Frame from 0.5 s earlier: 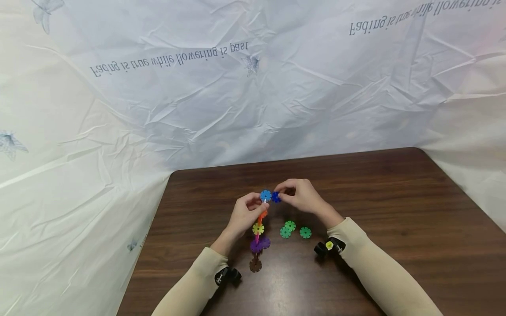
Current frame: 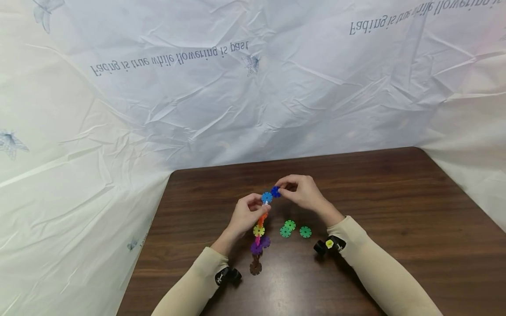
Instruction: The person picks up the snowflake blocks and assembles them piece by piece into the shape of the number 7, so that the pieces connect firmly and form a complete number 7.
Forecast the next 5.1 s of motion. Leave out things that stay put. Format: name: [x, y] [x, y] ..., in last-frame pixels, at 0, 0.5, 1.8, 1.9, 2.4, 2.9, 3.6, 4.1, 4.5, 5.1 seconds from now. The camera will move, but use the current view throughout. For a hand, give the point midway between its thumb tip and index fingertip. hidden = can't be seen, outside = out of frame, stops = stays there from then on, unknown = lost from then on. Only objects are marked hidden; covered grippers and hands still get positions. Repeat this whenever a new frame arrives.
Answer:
multicolored snowflake block chain: [259, 231] [259, 232] [257, 235] [256, 235] [264, 237] [262, 237] [257, 233] [255, 233] [251, 231] [249, 229]
light blue snowflake block: [267, 197] [269, 200] [270, 204] [270, 204] [271, 207] [270, 205] [263, 200] [260, 200] [256, 198] [251, 196]
dark blue snowflake block: [276, 191] [274, 189] [274, 197] [274, 197] [274, 199] [274, 198] [266, 193] [262, 192] [258, 190] [254, 188]
left hand: [271, 206] [272, 208] [273, 212] [273, 212] [277, 214] [275, 212] [268, 206] [265, 202] [260, 199] [256, 195]
right hand: [279, 190] [278, 188] [276, 195] [276, 195] [276, 197] [276, 194] [278, 196] [275, 205] [272, 213] [266, 228]

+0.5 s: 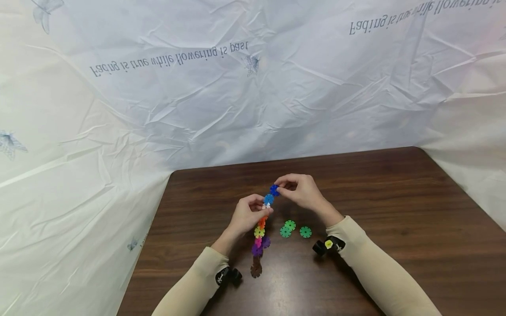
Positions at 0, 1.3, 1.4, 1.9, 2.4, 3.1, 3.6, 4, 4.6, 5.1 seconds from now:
multicolored snowflake block chain: [259, 233] [257, 236] [257, 236] [265, 238] [262, 237] [258, 234] [255, 234] [252, 231] [249, 230] [246, 230]
light blue snowflake block: [269, 200] [270, 205] [270, 205] [272, 207] [270, 206] [263, 201] [260, 200] [256, 199] [252, 196] [250, 196]
dark blue snowflake block: [274, 190] [274, 198] [274, 198] [274, 199] [274, 198] [266, 193] [263, 193] [258, 191] [254, 189] [253, 188]
left hand: [272, 209] [273, 213] [273, 213] [277, 214] [276, 213] [268, 206] [265, 202] [261, 199] [257, 196] [256, 195]
right hand: [278, 188] [276, 195] [277, 196] [276, 197] [276, 194] [279, 196] [276, 205] [272, 214] [266, 229] [263, 241]

